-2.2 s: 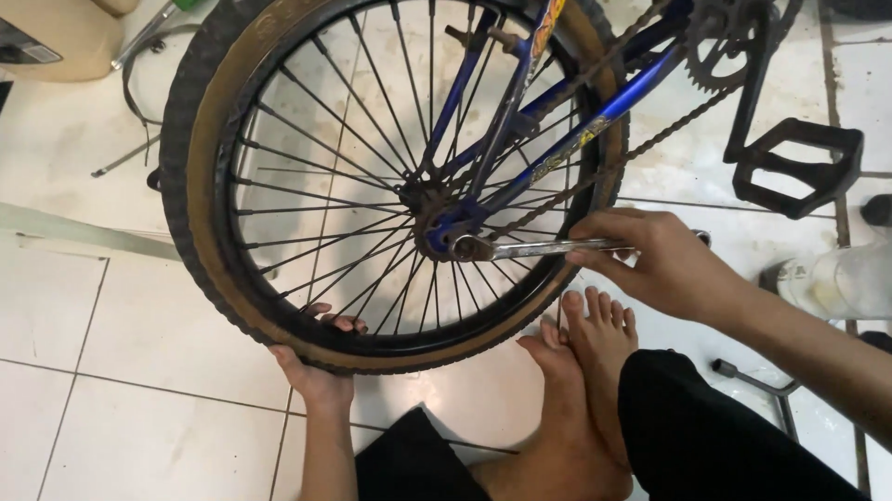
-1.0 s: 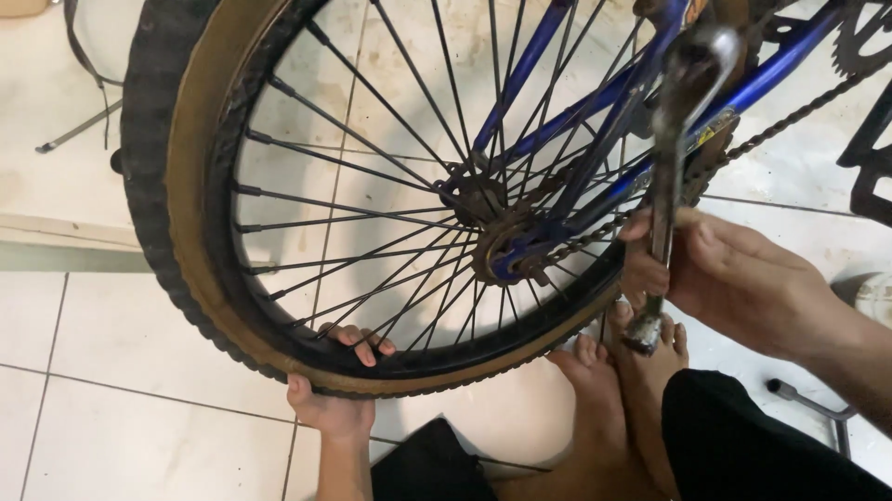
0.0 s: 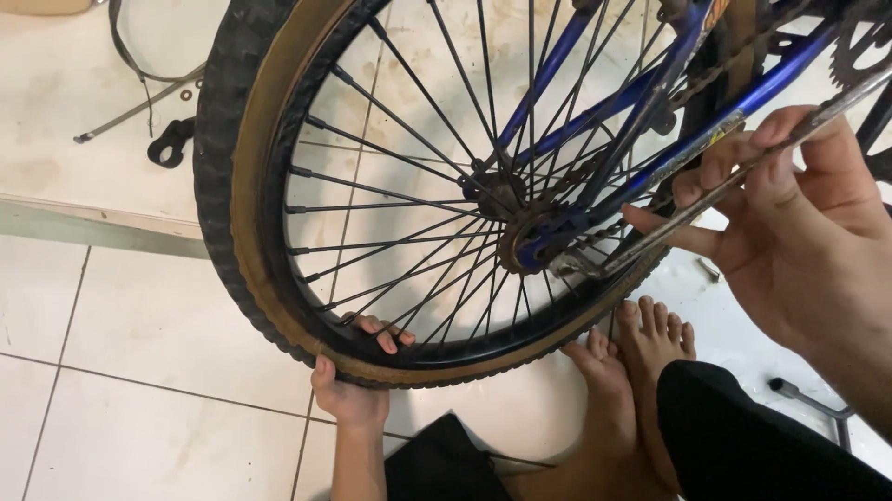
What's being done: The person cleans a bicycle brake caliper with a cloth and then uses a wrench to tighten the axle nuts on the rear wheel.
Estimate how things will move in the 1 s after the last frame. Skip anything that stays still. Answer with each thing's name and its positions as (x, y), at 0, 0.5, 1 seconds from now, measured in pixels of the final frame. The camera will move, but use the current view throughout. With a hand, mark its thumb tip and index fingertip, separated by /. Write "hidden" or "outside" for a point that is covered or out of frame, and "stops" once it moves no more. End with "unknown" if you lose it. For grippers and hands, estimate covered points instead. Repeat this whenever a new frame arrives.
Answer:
long silver offset ring wrench: (739, 174) (711, 151) (724, 174)
right hand: (770, 160)/(756, 141) (731, 129)/(724, 116) (743, 157)/(734, 154)

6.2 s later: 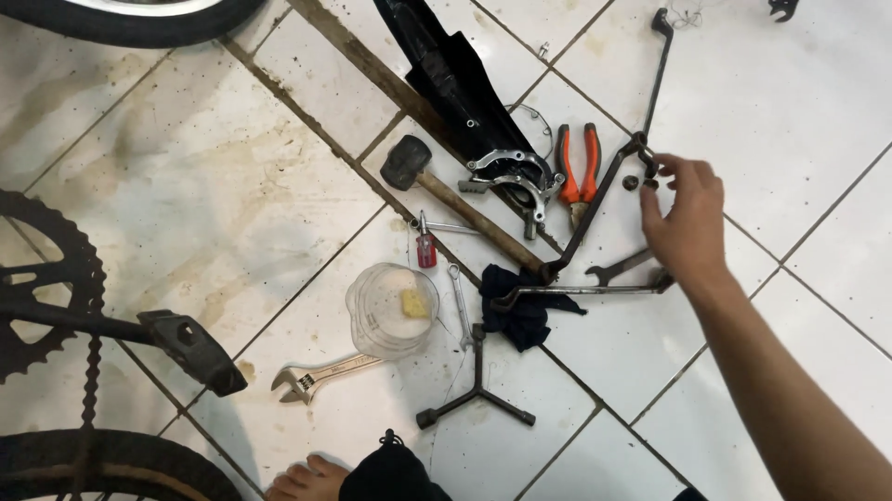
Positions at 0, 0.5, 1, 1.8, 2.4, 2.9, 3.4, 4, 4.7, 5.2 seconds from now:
small dark open-end wrench: (626, 263) (617, 249) (605, 246) (466, 468) outside outside outside outside outside outside
right hand: (645, 198)/(655, 161) (626, 260)/(612, 238) (600, 259)/(600, 251) (475, 443)/(482, 408) outside outside outside outside outside outside

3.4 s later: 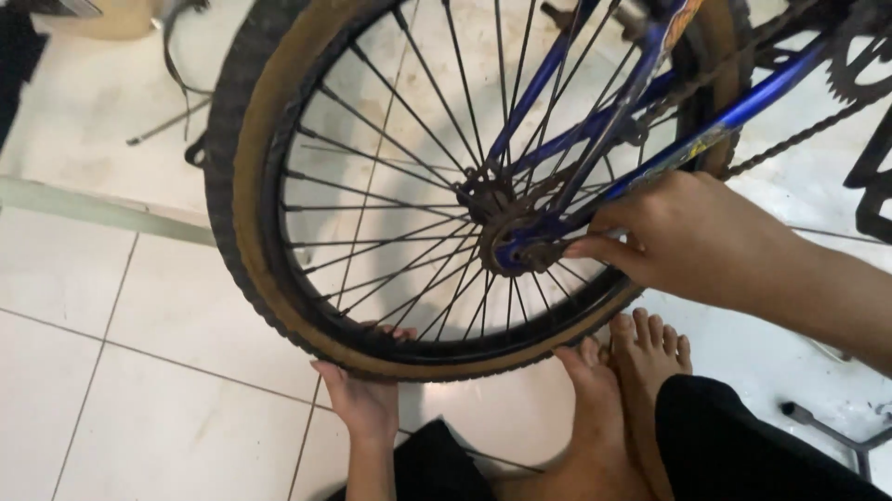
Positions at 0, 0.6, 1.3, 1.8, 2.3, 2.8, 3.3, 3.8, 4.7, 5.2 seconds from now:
small dark open-end wrench: (580, 246) (605, 252) (675, 202) (620, 207) (605, 196) (523, 199) (631, 236) (636, 237) (835, 278) (825, 307)
left hand: (308, 363)/(373, 325) (318, 354)/(397, 327) (322, 359)/(383, 322) (325, 358)/(392, 324) (329, 355)/(380, 319) (325, 361)/(388, 324) (318, 359)/(376, 322) (318, 358)/(387, 328) (618, 338)/(713, 336) unknown
right hand: (590, 255)/(614, 249) (587, 271)/(599, 277) (681, 225)/(656, 221) (632, 225)/(626, 195) (618, 214)/(613, 136) (514, 197)/(480, 152) (653, 248)/(658, 240) (651, 244)/(655, 233) (829, 290)/(801, 306) (822, 332)/(806, 324)

